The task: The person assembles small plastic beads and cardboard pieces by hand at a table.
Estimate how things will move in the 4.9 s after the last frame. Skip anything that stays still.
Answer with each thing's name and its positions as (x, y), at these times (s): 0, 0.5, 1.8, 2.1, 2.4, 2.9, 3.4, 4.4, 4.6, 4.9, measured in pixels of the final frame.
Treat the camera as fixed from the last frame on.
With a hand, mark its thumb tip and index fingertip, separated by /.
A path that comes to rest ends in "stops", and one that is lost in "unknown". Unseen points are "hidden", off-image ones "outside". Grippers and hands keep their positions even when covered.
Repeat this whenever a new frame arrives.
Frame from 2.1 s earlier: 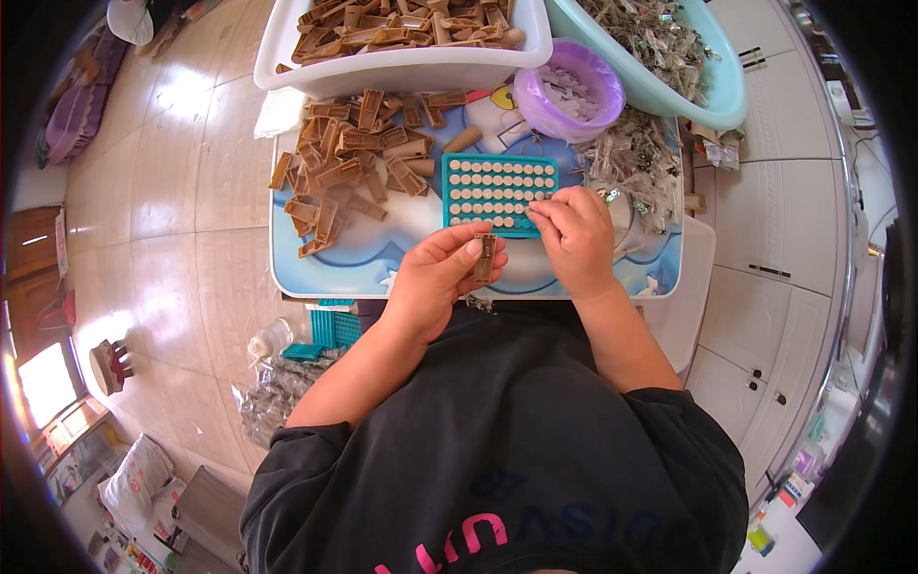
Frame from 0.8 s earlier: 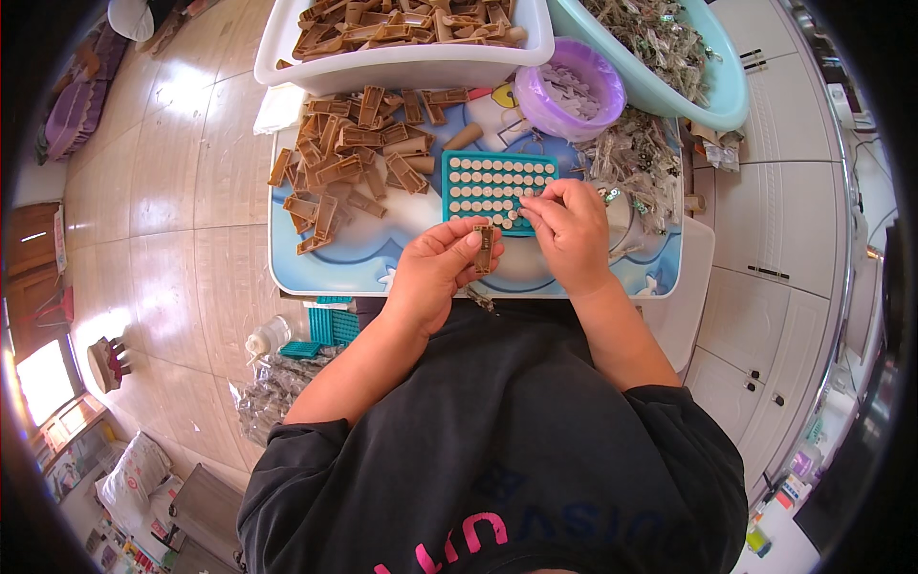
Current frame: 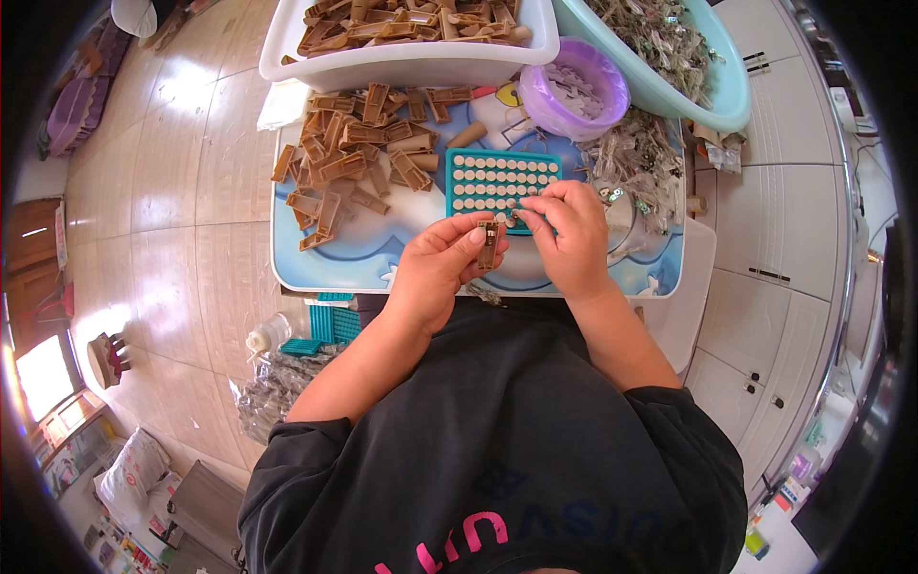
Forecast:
brown plastic casing half: (489, 244) (484, 241) (480, 241) (487, 248) (478, 250) (423, 256) (421, 286) (405, 268) (414, 262) (450, 251)
brown plastic casing cover: (379, 178) (379, 178) (379, 178) (379, 178) (379, 178) (379, 178) (378, 183) (422, 243) (438, 242) (486, 217)
silver button battery: hidden (508, 224) (508, 225) (491, 235) (481, 237) hidden hidden hidden hidden hidden
left hand: (478, 229)/(491, 217) (475, 225)/(486, 216) (470, 224)/(482, 214) (477, 230)/(490, 219) (472, 231)/(484, 221) (416, 232)/(431, 225) (425, 273)/(436, 264) (399, 244)/(418, 238) (405, 235)/(430, 232) (444, 226)/(463, 220)
right hand: (522, 221)/(531, 211) (520, 217)/(529, 209) (517, 228)/(524, 220) (504, 237)/(513, 231) (491, 238)/(499, 232) (429, 211)/(429, 196) (390, 212)/(401, 197) (432, 259)/(397, 193) (454, 276)/(431, 192) (481, 263)/(488, 171)

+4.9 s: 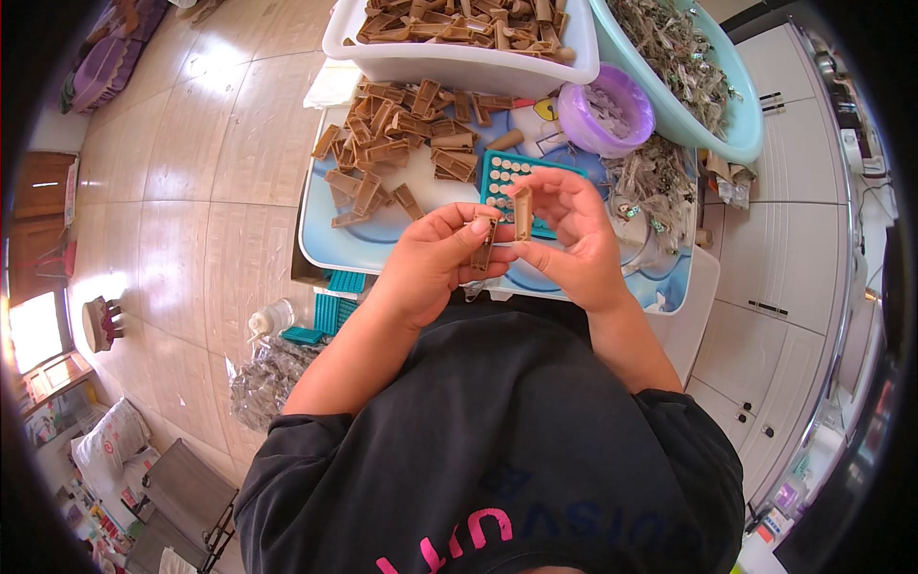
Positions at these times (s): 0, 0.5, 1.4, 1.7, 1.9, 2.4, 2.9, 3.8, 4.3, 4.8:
brown plastic casing half: (483, 243) (499, 242) (511, 235) (531, 244) (537, 233) (537, 233) (534, 231) (520, 245) (516, 238) (523, 243)
brown plastic casing cover: (522, 214) (516, 241) (517, 231) (535, 243) (539, 239) (537, 233) (534, 230) (520, 245) (516, 238) (523, 244)
small clear plastic tab: hidden hidden hidden hidden hidden hidden hidden (629, 89) (536, 229) (540, 233)
left hand: (482, 218)/(498, 216) (494, 214)/(516, 206) (518, 234)/(526, 209) (531, 258)/(519, 205) (525, 254)/(519, 228) (527, 240)/(526, 225) (524, 230)/(537, 212) (515, 222)/(533, 217) (504, 212)/(526, 209) (519, 217)/(532, 219)
right hand: (513, 256)/(529, 172) (521, 275)/(538, 186) (517, 272)/(530, 182) (532, 257)/(532, 217) (553, 248)/(549, 217) (550, 239)/(548, 212) (593, 104)/(596, 101) (632, 96)/(631, 96) (551, 235)/(555, 225) (552, 242)/(553, 231)

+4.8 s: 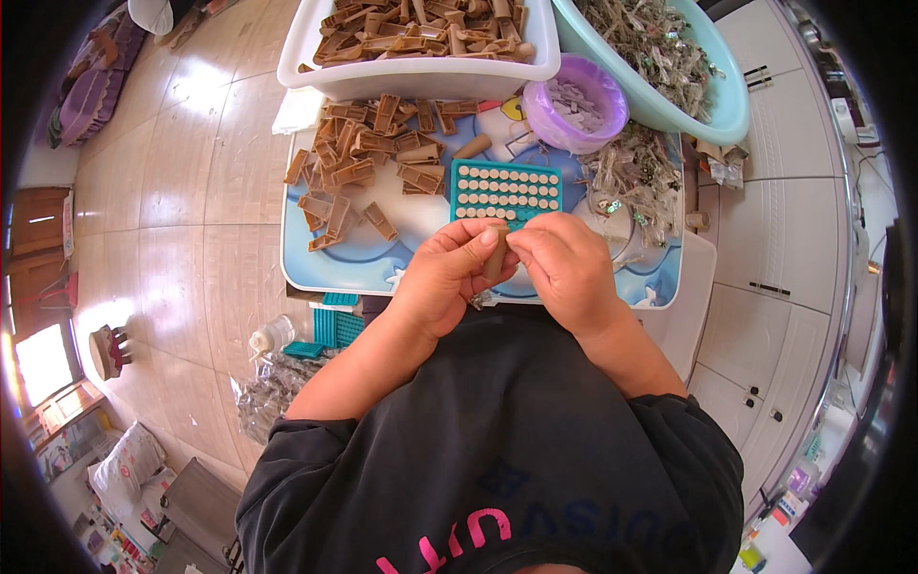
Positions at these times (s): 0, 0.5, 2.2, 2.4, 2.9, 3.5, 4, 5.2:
brown plastic casing half: (495, 253) (498, 253) (500, 261) (505, 267) (546, 262) (636, 328) hidden hidden
brown plastic casing cover: (495, 253) (498, 253) (500, 261) (505, 267) (546, 262) (636, 328) hidden hidden
brown plastic casing half: hidden hidden hidden hidden hidden (424, 172) (437, 204) (490, 264)
LED wire string with small circuit board: hidden hidden hidden hidden (609, 230) (609, 230) (616, 237) (513, 287)
left hand: (487, 227)/(503, 226) (490, 228)/(507, 226) (494, 235)/(510, 235) (503, 245)/(510, 250) (501, 254)/(504, 239) (418, 195)/(418, 176) (450, 204)/(447, 193) (519, 263)/(519, 259)
right hand: (523, 249)/(522, 239) (524, 248)/(528, 240) (524, 254)/(529, 245) (525, 258)/(518, 242) (584, 255)/(572, 248) (660, 311)/(662, 315) (641, 261)/(639, 246) (542, 253)/(531, 240)

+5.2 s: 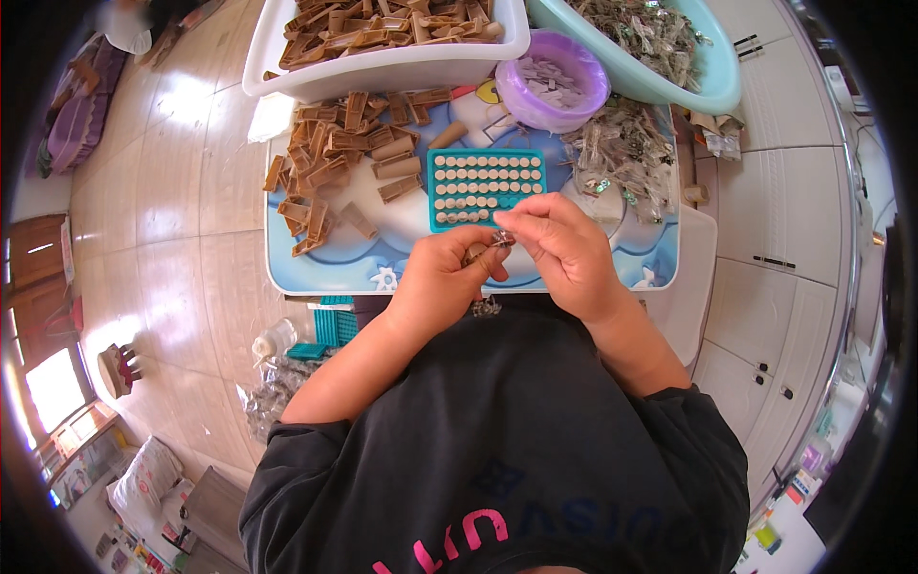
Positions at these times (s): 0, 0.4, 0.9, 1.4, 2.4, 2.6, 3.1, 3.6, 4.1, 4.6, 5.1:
brown plastic casing half: (475, 255) (469, 256) (460, 256) (470, 252) (477, 247) (478, 248) (456, 225) (452, 222) (451, 221) (457, 236) (471, 256)
LED wire string with small circuit board: (492, 280) (477, 295) (477, 297) (465, 306) (476, 306) (474, 305) (461, 283) (461, 296) (459, 295) (462, 285) (466, 298)
left hand: (504, 252)/(505, 248) (503, 248)/(508, 248) (462, 213)/(491, 222) (455, 209)/(491, 213) (479, 224)/(491, 209) (479, 226)/(492, 207) (443, 206)/(452, 191) (437, 206)/(448, 190) (435, 206)/(446, 190) (441, 212)/(456, 195) (468, 238)/(483, 222)
right hand: (527, 240)/(513, 228) (522, 247)/(515, 231) (523, 232)/(533, 227) (491, 239)/(498, 232) (499, 229)/(509, 227) (499, 229)/(508, 227) (467, 273)/(484, 252) (475, 278)/(472, 248) (476, 268)/(466, 245) (471, 261)/(467, 234) (491, 236)/(489, 224)

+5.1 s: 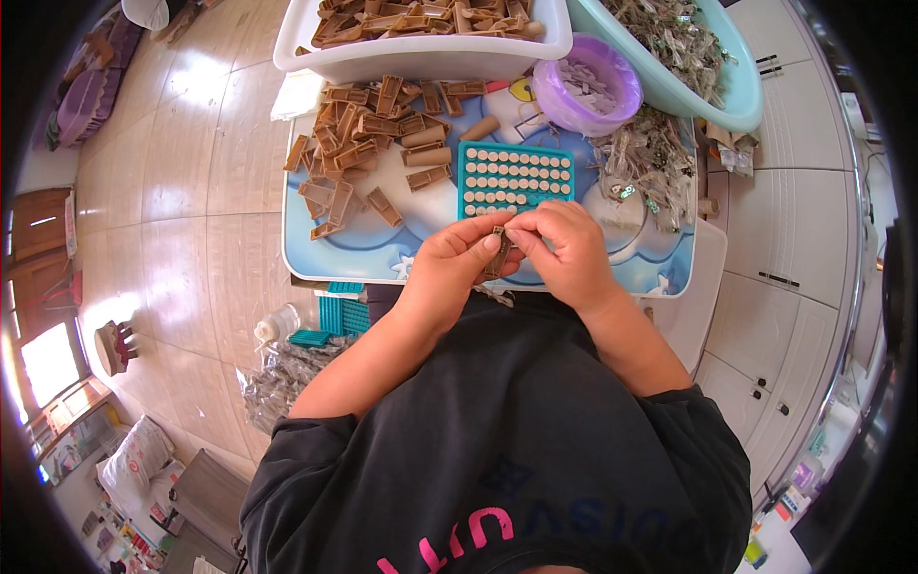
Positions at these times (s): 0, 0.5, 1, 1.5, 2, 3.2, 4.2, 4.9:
brown plastic casing half: (496, 251) (478, 232) (477, 230) (483, 231) (482, 231) (472, 230) (480, 235) (423, 232)
LED wire string with small circuit board: (495, 293) (484, 282) (483, 281) (486, 282) (486, 282) (482, 280) (488, 282) (444, 282)
silver button battery: hidden (504, 214) (502, 215) (487, 217) (486, 217) (477, 217) hidden hidden
left hand: (496, 232)/(510, 218) (468, 214)/(482, 202) (467, 211)/(480, 202) (474, 213)/(485, 204) (472, 213)/(485, 203) (464, 211)/(477, 202) (475, 216)/(484, 208) (415, 210)/(429, 198)
right hand: (518, 232)/(517, 220) (524, 216)/(522, 210) (520, 216)/(524, 208) (513, 219)/(516, 209) (523, 212)/(533, 204) (511, 217)/(513, 206) (498, 225)/(500, 215) (436, 180)/(434, 168)

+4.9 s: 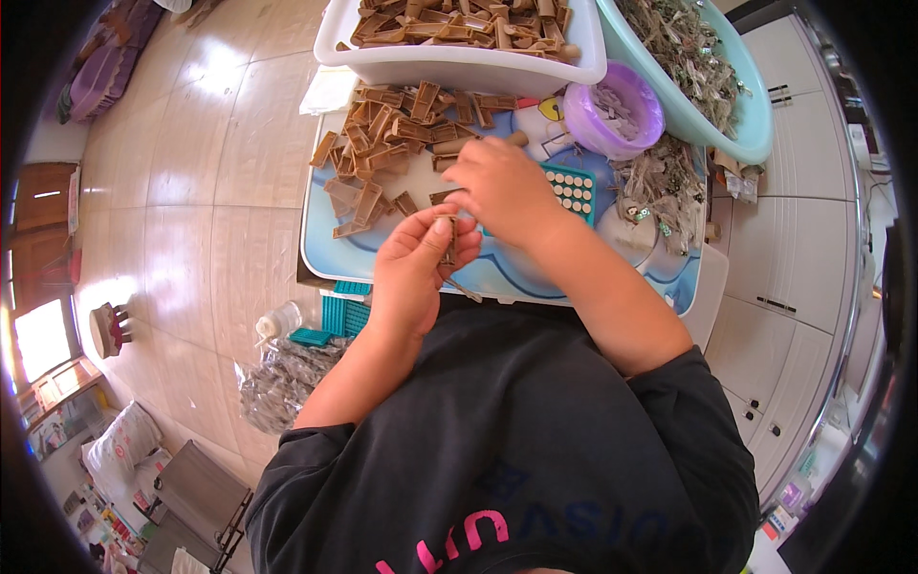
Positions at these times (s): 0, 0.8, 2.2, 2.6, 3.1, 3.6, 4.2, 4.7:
brown plastic casing half: (448, 240) (473, 269) (513, 252) (509, 253) (527, 250) (558, 243) (538, 250) (521, 243)
LED wire string with small circuit board: (465, 290) (477, 316) (516, 303) (513, 304) (518, 308) stops
brown plastic casing cover: hidden (366, 176) (535, 252) (520, 255) (529, 246) (560, 248) (538, 250) (521, 243)
left hand: (442, 217)/(454, 207) (482, 243)/(494, 239) (510, 221)/(527, 214) (495, 218)/(529, 221) (532, 247)/(541, 222) (543, 266)/(538, 240) (533, 252)/(532, 229) (514, 229)/(531, 213)
right hand: (462, 190)/(461, 178) (387, 193)/(381, 189) (524, 284)/(542, 216) (517, 285)/(521, 221) (520, 285)/(531, 219) (580, 250)/(573, 224) (556, 248)/(552, 228) (602, 105)/(597, 99)

